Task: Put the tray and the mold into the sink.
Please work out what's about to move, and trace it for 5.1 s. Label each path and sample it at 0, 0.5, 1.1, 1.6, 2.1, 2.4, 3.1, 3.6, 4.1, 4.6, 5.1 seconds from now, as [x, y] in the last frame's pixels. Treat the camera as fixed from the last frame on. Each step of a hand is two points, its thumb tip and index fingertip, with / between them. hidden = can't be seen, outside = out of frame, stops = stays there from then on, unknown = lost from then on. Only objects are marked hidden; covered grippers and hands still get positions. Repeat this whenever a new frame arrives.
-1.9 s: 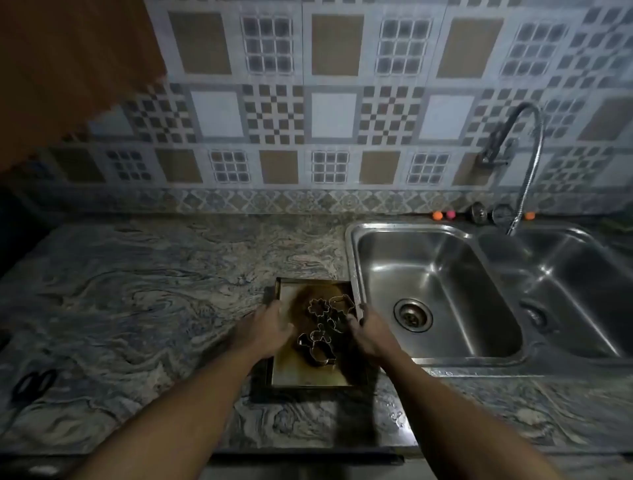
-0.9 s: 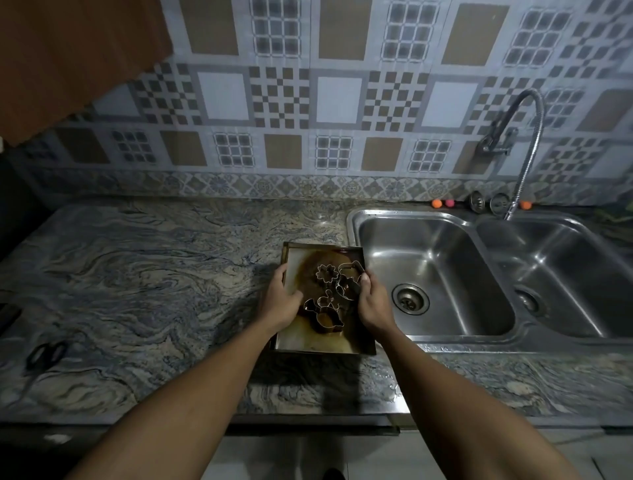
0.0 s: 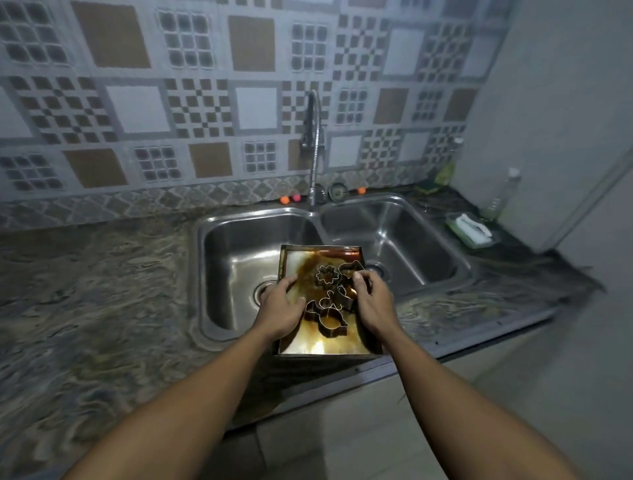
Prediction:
stained metal baking tray: [326, 300] [413, 257] [408, 249] [397, 256] [378, 251] [380, 257] stops
bunch of metal cookie cutter molds: [332, 297] [422, 253] [413, 243] [403, 250] [385, 243] [389, 241] [388, 249] [389, 251] [397, 253] [423, 285] [420, 289]
left hand: [306, 300]/[295, 279] [398, 259]/[380, 241] [398, 254]/[380, 241] [392, 259]/[370, 246] [377, 248]/[357, 242] [391, 241]/[373, 228] [390, 256]/[380, 246] [384, 255]/[380, 253] [387, 256]/[383, 254] [412, 287]/[408, 288] [415, 288]/[400, 285]
right hand: [355, 273]/[352, 275] [444, 232]/[437, 235] [426, 228]/[421, 228] [414, 234]/[408, 235] [394, 230]/[390, 230] [388, 236]/[385, 230] [397, 254]/[383, 241] [397, 257]/[385, 246] [413, 256]/[403, 245] [439, 285]/[428, 274] [431, 283]/[423, 273]

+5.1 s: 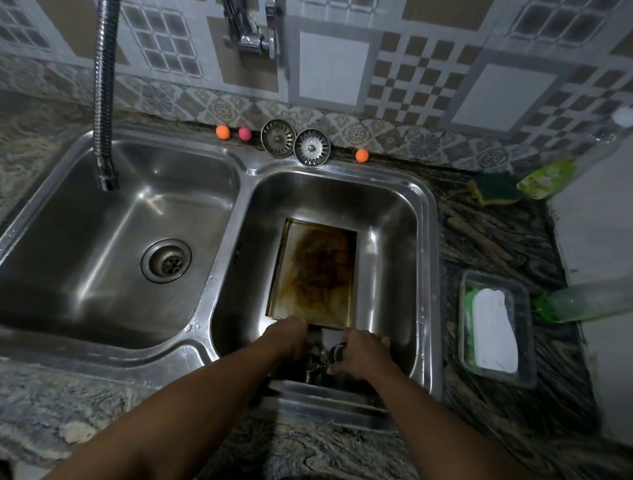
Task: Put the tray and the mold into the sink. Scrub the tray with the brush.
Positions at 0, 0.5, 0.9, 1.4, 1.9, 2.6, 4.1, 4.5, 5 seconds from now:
stained metal baking tray: [314, 272] [314, 272] [316, 273] [329, 255] [326, 227] [325, 191] [323, 179] [321, 188] [331, 213]
white scrub brush with green bristles: [492, 330] [492, 330] [492, 330] [492, 330] [492, 330] [481, 321] [503, 304] [521, 303] [374, 194]
left hand: [310, 355]/[300, 334] [298, 309]/[290, 302] [272, 280]/[277, 271] [295, 278]/[286, 242] [301, 258]/[303, 231] [285, 239]/[298, 204] [281, 234]/[294, 200] [287, 236]/[295, 197] [305, 244]/[289, 192]
right hand: [327, 369]/[343, 338] [338, 322]/[351, 320] [354, 312]/[351, 304] [363, 292]/[366, 284] [372, 264]/[372, 252] [489, 326]/[501, 299] [520, 304]/[527, 287] [537, 306]/[544, 288] [392, 181]/[396, 157]

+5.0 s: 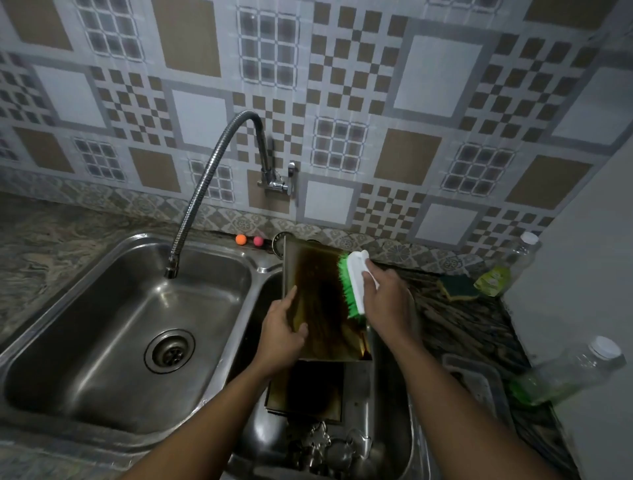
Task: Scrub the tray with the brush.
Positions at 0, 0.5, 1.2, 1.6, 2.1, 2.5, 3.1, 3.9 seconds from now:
stained metal baking tray: [323, 300] [323, 303] [312, 295] [296, 279] [299, 279] [301, 280] [310, 291] [301, 287]
white scrub brush with green bristles: [356, 283] [340, 267] [337, 282] [295, 300] [295, 310] [337, 306] [327, 283] [289, 260]
left hand: [305, 323]/[293, 282] [293, 310]/[286, 280] [286, 306]/[275, 280] [265, 290]/[259, 270] [272, 295]/[266, 273] [271, 294]/[265, 271] [280, 300]/[276, 275] [271, 297]/[267, 272]
right hand: [368, 272]/[369, 257] [348, 256]/[351, 245] [345, 273]/[347, 257] [305, 291]/[304, 278] [305, 304]/[308, 282] [348, 303]/[350, 282] [336, 277]/[337, 256] [302, 250]/[302, 232]

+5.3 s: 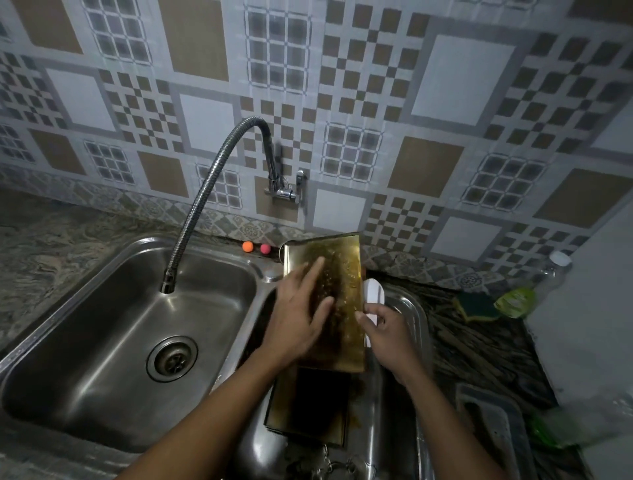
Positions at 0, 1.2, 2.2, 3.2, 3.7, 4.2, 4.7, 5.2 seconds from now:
stained metal baking tray: [327, 302] [322, 328] [327, 334] [301, 309] [300, 305] [311, 317] [334, 315] [325, 307]
white scrub brush with green bristles: [374, 307] [317, 305] [324, 277] [337, 331] [317, 342] [350, 306] [375, 306] [391, 310]
left hand: [330, 295]/[320, 256] [294, 297]/[286, 263] [289, 290]/[285, 263] [269, 274]/[260, 251] [271, 272]/[263, 250] [285, 281]/[285, 260] [324, 293]/[324, 266] [274, 321]/[281, 296]
right hand: [356, 312]/[354, 310] [327, 300]/[330, 274] [340, 264]/[344, 250] [352, 326]/[355, 302] [333, 336]/[333, 309] [350, 317]/[339, 303] [353, 334]/[356, 310] [364, 322]/[371, 305]

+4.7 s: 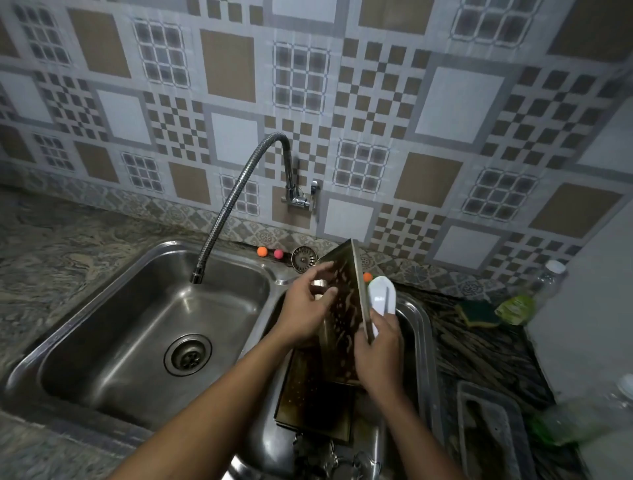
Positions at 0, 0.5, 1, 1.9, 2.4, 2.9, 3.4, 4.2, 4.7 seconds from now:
stained metal baking tray: [343, 312] [335, 303] [200, 322] [187, 349] [183, 355] [179, 349] stops
stained metal baking tray: [315, 396] [315, 396] [315, 396] [315, 396] [315, 396] [315, 396] [315, 396] [315, 396] [322, 372]
white scrub brush with green bristles: [382, 302] [397, 304] [235, 311] [215, 340] [215, 338] [250, 294] [397, 352] [489, 423] [484, 421]
left hand: [335, 289]/[336, 264] [289, 314]/[295, 291] [154, 331]/[161, 303] [139, 340]/[158, 325] [145, 348]/[157, 334] [201, 317]/[207, 301] [297, 358]/[297, 337] [298, 387]/[295, 375] [298, 374]/[299, 355]
right hand: [361, 327]/[364, 305] [372, 314]/[378, 299] [216, 326]/[220, 310] [191, 346]/[194, 337] [199, 352]/[204, 341] [248, 304]/[245, 291] [402, 358]/[412, 338] [498, 425]/[498, 410] [493, 423]/[494, 410]

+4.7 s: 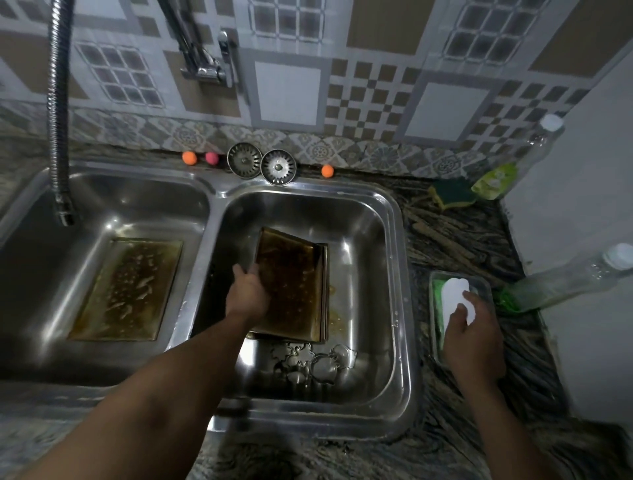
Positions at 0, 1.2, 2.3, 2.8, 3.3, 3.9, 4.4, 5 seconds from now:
stained metal baking tray: [287, 284] [305, 228] [282, 220] [271, 235] [236, 213] [237, 215] [240, 214] [226, 192]
white scrub brush with green bristles: [454, 305] [454, 306] [445, 253] [315, 203] [231, 210] [219, 210] [219, 200] [284, 205]
left hand: [261, 290]/[259, 271] [284, 279]/[287, 241] [261, 242]/[244, 183] [235, 239]/[219, 184] [210, 201]/[194, 166] [206, 198]/[191, 166] [193, 193]/[195, 166] [198, 198]/[173, 137]
right hand: [464, 305]/[465, 292] [463, 307]/[464, 293] [457, 254]/[465, 233] [326, 191]/[336, 172] [247, 199]/[250, 177] [233, 199]/[234, 175] [230, 190]/[237, 167] [299, 199]/[307, 172]

